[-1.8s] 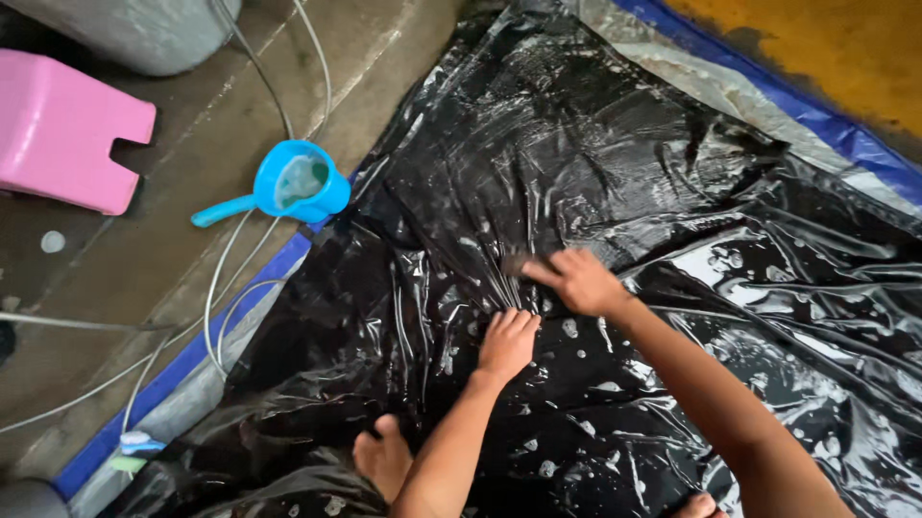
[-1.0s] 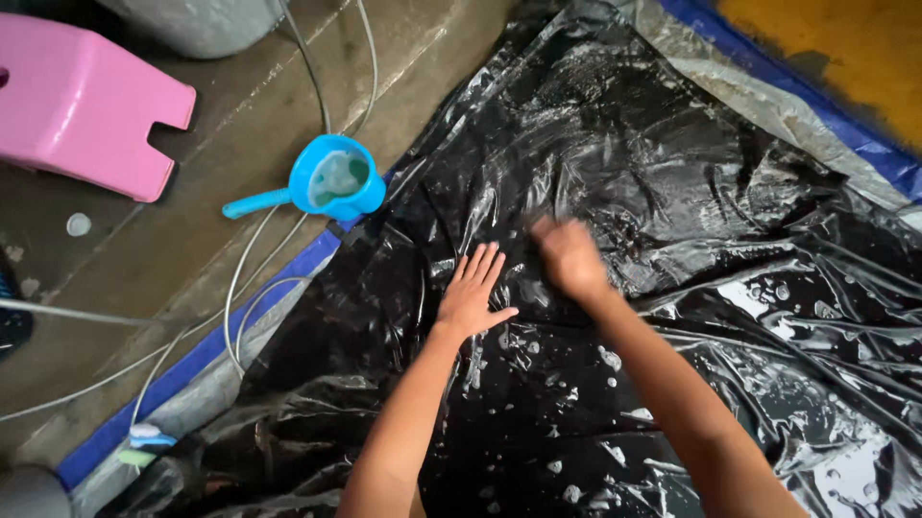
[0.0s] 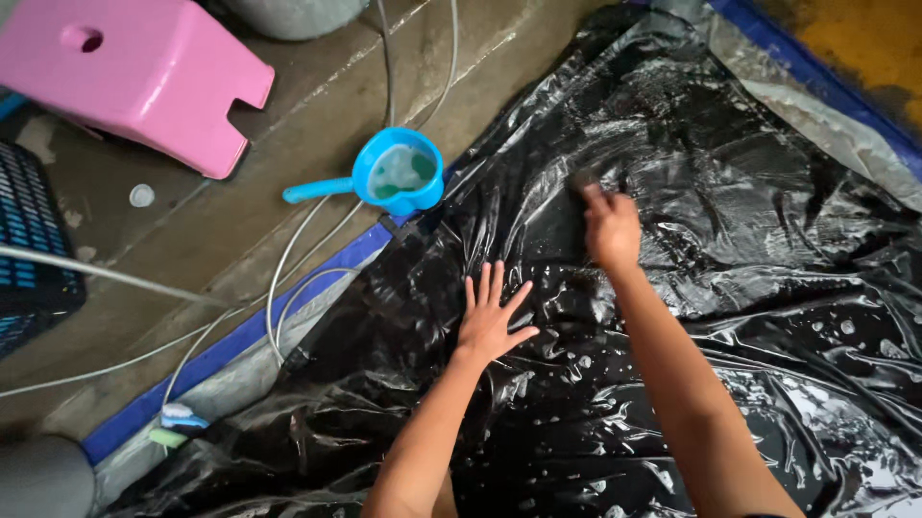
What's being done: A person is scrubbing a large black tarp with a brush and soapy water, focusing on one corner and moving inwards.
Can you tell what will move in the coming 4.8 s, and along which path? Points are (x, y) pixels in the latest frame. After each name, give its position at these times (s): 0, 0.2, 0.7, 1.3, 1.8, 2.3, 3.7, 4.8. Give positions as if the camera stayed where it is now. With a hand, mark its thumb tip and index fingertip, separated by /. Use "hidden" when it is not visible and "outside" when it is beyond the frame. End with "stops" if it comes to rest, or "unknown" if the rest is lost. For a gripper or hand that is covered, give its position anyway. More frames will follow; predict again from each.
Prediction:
dark scrub brush: (591, 191) (508, 253) (516, 212) (511, 184) (481, 171) (487, 174) (438, 210) (500, 139)
blue plastic water dipper: (398, 171) (398, 171) (398, 171) (398, 171) (398, 171) (401, 173) (352, 184) (352, 184)
left hand: (539, 340)/(531, 292) (539, 345)/(532, 298) (533, 344)/(532, 300) (502, 289)/(486, 242) (483, 267)/(464, 236) (465, 267)/(439, 234) (448, 273)/(421, 243) (450, 273)/(435, 235)
right hand: (581, 210)/(580, 181) (513, 273)/(499, 254) (513, 230)/(501, 202) (518, 218)/(506, 190) (485, 205)/(477, 169) (424, 186)/(441, 177) (445, 232)/(433, 209) (497, 164)/(502, 129)

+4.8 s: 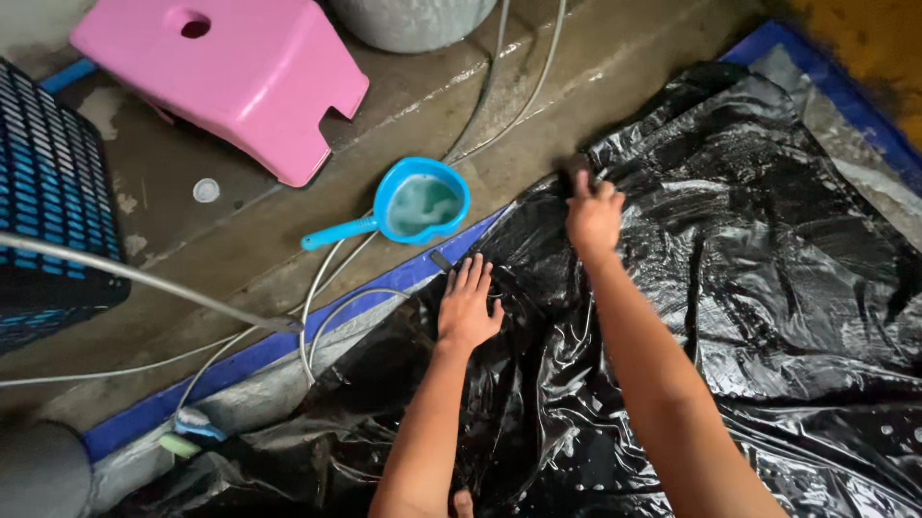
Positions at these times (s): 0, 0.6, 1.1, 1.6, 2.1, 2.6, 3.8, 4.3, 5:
dark scrub brush: (579, 178) (501, 283) (500, 252) (466, 270) (491, 259) (632, 251) (746, 322) (714, 387) (862, 432)
left hand: (502, 307)/(493, 266) (502, 313)/(474, 275) (492, 324)/(463, 302) (492, 325)/(465, 301) (487, 326)/(463, 301) (499, 328)/(477, 288) (617, 362)/(608, 317) (675, 422)/(672, 372) (768, 461)/(795, 439)
right hand: (566, 201)/(579, 167) (502, 311)/(493, 283) (495, 275)/(488, 246) (467, 294)/(464, 270) (497, 273)/(489, 256) (617, 273)/(628, 242) (723, 344)/(738, 314) (693, 409)/(689, 380) (823, 442)/(837, 416)

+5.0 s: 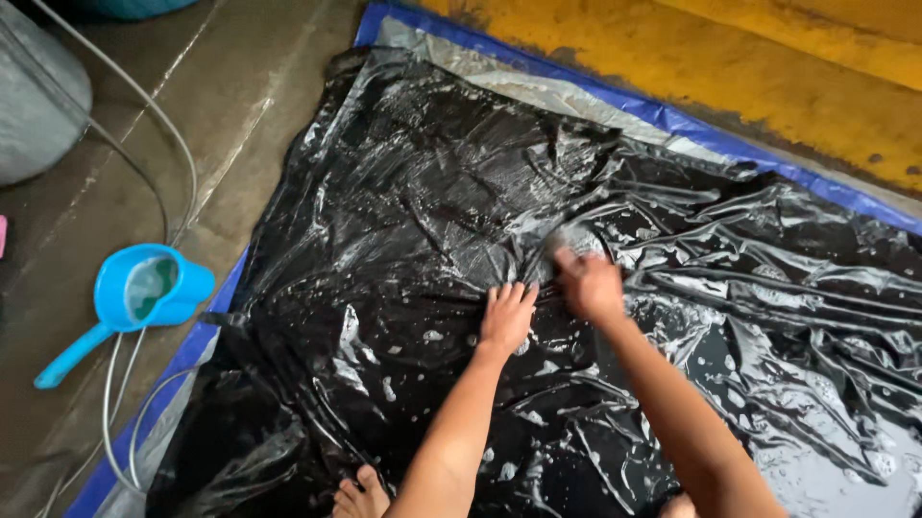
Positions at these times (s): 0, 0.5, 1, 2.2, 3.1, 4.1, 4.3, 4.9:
dark scrub brush: (562, 253) (584, 250) (582, 251) (599, 257) (619, 249) (619, 142) (583, 190) (640, 148)
large black tarp: (483, 338) (483, 338) (483, 338) (483, 338) (493, 323) (506, 303) stops
left hand: (541, 312)/(545, 284) (594, 308)/(597, 276) (598, 306)/(600, 284) (617, 296)/(615, 276) (650, 323)/(649, 319) (646, 296)/(611, 255) stops
right hand: (558, 275)/(553, 251) (594, 272)/(575, 254) (591, 271)/(575, 254) (613, 278)/(590, 263) (628, 263)/(608, 249) (625, 159)/(608, 130) (604, 205)/(572, 192) (639, 185)/(613, 160)

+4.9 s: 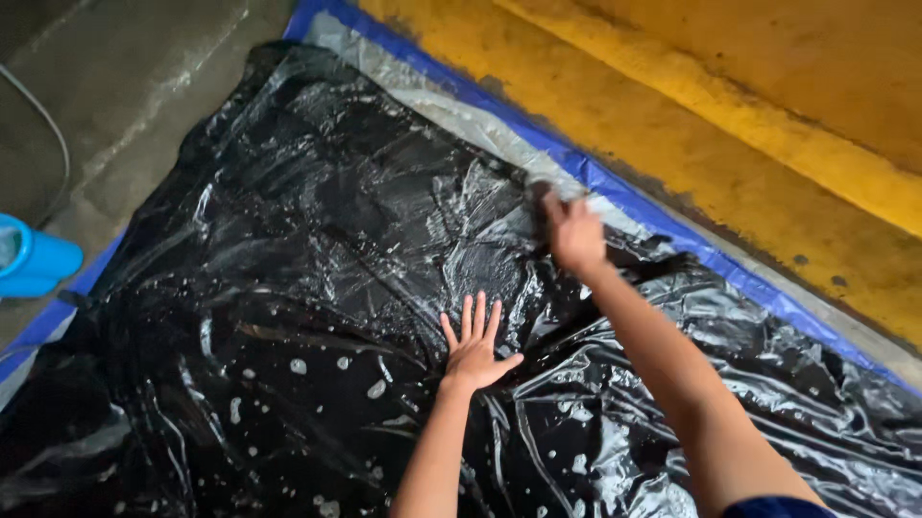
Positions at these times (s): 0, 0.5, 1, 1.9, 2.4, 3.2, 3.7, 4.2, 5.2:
dark scrub brush: (549, 203) (523, 279) (580, 241) (639, 228) (604, 258) (629, 259) (601, 282) (679, 258) (672, 247)
large black tarp: (396, 331) (396, 331) (396, 331) (396, 331) (396, 331) (396, 331) (413, 344) stops
left hand: (523, 365)/(499, 310) (525, 368)/(532, 310) (542, 373)/(533, 308) (549, 384)/(531, 306) (549, 385)/(532, 305) (542, 393)/(517, 309) (581, 390)/(572, 392) (605, 383)/(611, 343) (607, 384)/(614, 341)
right hand: (543, 242)/(518, 211) (535, 305)/(515, 285) (591, 257)/(588, 242) (630, 251)/(638, 215) (603, 284)/(597, 255) (623, 285)/(621, 249) (609, 320)/(594, 287) (672, 281)/(676, 249) (664, 275)/(665, 240)

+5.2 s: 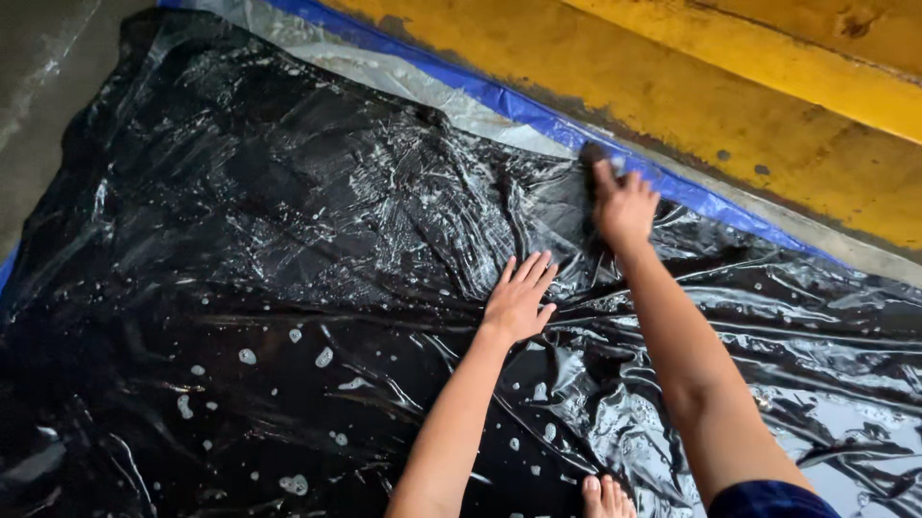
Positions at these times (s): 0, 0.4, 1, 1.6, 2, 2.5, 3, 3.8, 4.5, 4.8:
dark scrub brush: (599, 165) (590, 154) (506, 169) (512, 196) (505, 207) (452, 212) (466, 197) (537, 239) (612, 188) (546, 267)
left hand: (558, 315)/(559, 271) (545, 283)/(535, 242) (531, 290)/(520, 242) (533, 293)/(519, 245) (534, 293)/(520, 243) (537, 292)/(519, 248) (536, 292)/(519, 246) (536, 289)/(521, 239) (534, 294)/(522, 247) (525, 311)/(506, 276)
right hand: (597, 196)/(591, 159) (584, 178)/(589, 146) (511, 203)/(502, 172) (586, 166)/(590, 132) (531, 239)/(510, 223) (484, 235)/(458, 217) (547, 172)/(537, 143) (569, 266)/(538, 245) (604, 221)/(595, 185) (554, 284)/(550, 256)

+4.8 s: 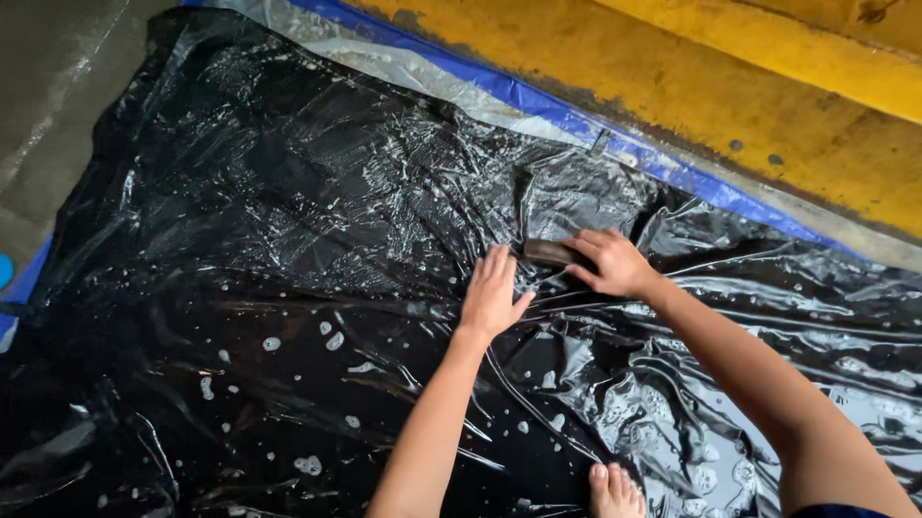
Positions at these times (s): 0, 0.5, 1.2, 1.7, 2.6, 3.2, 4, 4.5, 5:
dark scrub brush: (553, 253) (547, 241) (547, 241) (547, 241) (572, 184) (535, 274) (549, 246) (557, 257) (550, 265)
large black tarp: (377, 296) (378, 298) (377, 298) (375, 298) (380, 297) (380, 297) (385, 307) (388, 317) (386, 320)
left hand: (535, 303)/(517, 269) (526, 300)/(516, 253) (523, 295)/(513, 255) (527, 301)/(508, 251) (528, 321)/(525, 276) (523, 321)/(528, 288) (517, 347)/(510, 333) (516, 337)/(514, 331) (506, 370)/(509, 351)
right hand: (564, 277)/(561, 249) (561, 209)/(571, 193) (557, 165)/(570, 149) (525, 129)/(528, 126) (585, 205)/(583, 177) (551, 287)/(533, 271) (560, 267)/(550, 237) (563, 253)/(558, 218) (562, 259)/(554, 222)

